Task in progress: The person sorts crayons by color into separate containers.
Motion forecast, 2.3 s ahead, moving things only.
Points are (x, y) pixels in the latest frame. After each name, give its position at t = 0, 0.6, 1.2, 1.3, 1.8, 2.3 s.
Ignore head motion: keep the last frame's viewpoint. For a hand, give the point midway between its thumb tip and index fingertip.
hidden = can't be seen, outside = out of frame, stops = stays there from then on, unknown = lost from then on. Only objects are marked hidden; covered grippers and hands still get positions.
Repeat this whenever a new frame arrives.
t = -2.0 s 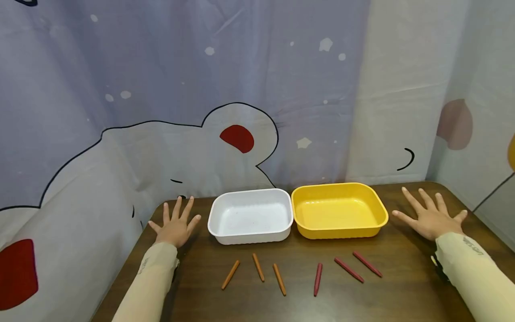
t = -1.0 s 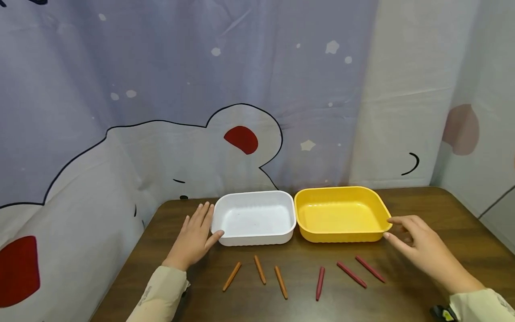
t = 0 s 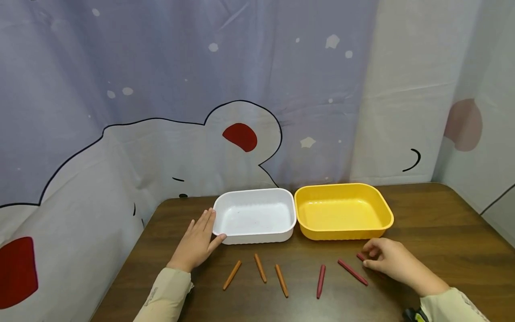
dark red crayon: (362, 259) (363, 259) (356, 251) (351, 248) (327, 242) (305, 225)
right hand: (358, 255) (357, 257) (349, 250) (344, 247) (318, 231) (298, 215)

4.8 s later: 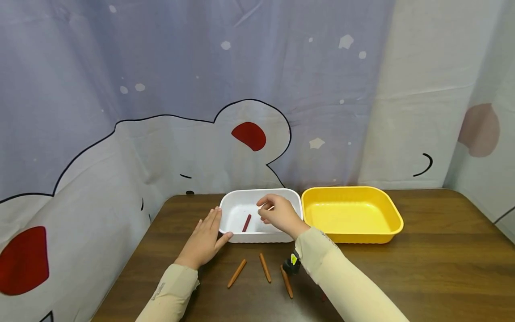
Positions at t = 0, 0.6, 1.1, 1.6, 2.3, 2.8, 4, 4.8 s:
dark red crayon: (355, 272) (355, 272) (355, 272) (355, 272) (351, 266) (341, 263) (312, 245) (273, 214)
right hand: (256, 208) (282, 223) (319, 247) (340, 260) (349, 267) (337, 264) (303, 235) (268, 208)

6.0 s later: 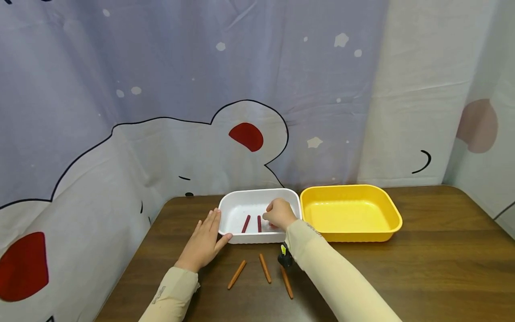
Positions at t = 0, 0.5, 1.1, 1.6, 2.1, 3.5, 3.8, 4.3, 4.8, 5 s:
dark red crayon: (326, 284) (326, 284) (326, 284) (326, 284) (326, 284) (332, 285) (330, 278) (315, 273) (306, 260) (300, 250)
right hand: (264, 214) (265, 213) (282, 222) (300, 242) (315, 257) (318, 265) (315, 263) (305, 255) (298, 243) (293, 234)

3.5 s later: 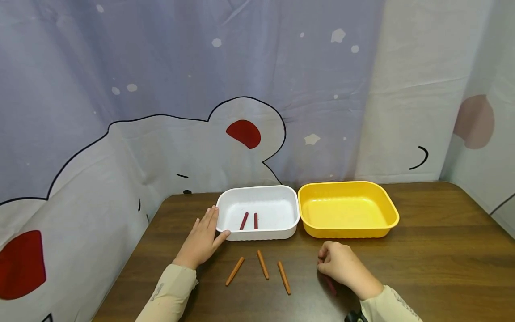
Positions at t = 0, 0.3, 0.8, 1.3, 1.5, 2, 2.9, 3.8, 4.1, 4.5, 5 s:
dark red crayon: (328, 281) (326, 274) (311, 269) (303, 257) (297, 247) (283, 222) (269, 213) (269, 221) stops
right hand: (315, 261) (312, 260) (302, 251) (296, 240) (291, 231) (280, 206) (264, 202) (265, 208) (264, 207) (269, 209) (275, 227)

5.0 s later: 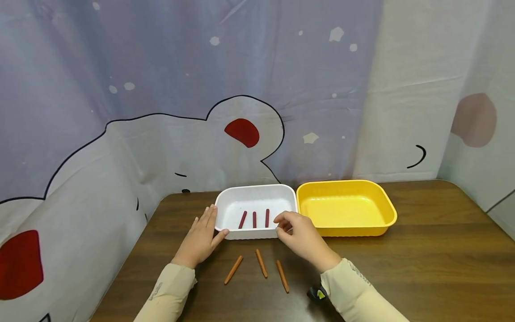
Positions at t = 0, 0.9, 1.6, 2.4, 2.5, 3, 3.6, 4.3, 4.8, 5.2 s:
orange crayon: (282, 276) (282, 276) (283, 276) (287, 265) (287, 262) (290, 250) (296, 237) (315, 210) stops
right hand: (273, 226) (278, 260) (278, 266) (280, 256) (280, 253) (282, 239) (289, 224) (310, 198) (311, 199) (309, 203)

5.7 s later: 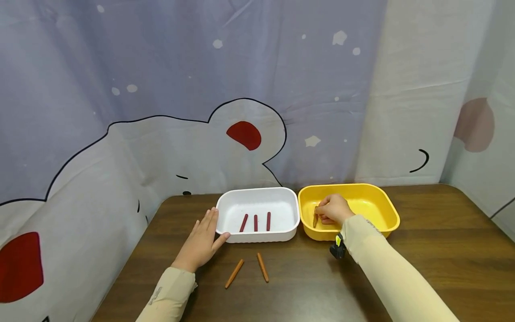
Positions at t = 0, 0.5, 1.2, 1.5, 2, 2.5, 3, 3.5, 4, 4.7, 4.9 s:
orange crayon: (262, 267) (262, 267) (262, 267) (262, 267) (262, 267) (262, 267) (262, 267) (262, 267) (261, 260) (271, 253) (274, 248)
right hand: (313, 210) (314, 205) (312, 209) (300, 223) (279, 244) (265, 257) (260, 258) (259, 261) (261, 260) (264, 244) (267, 239)

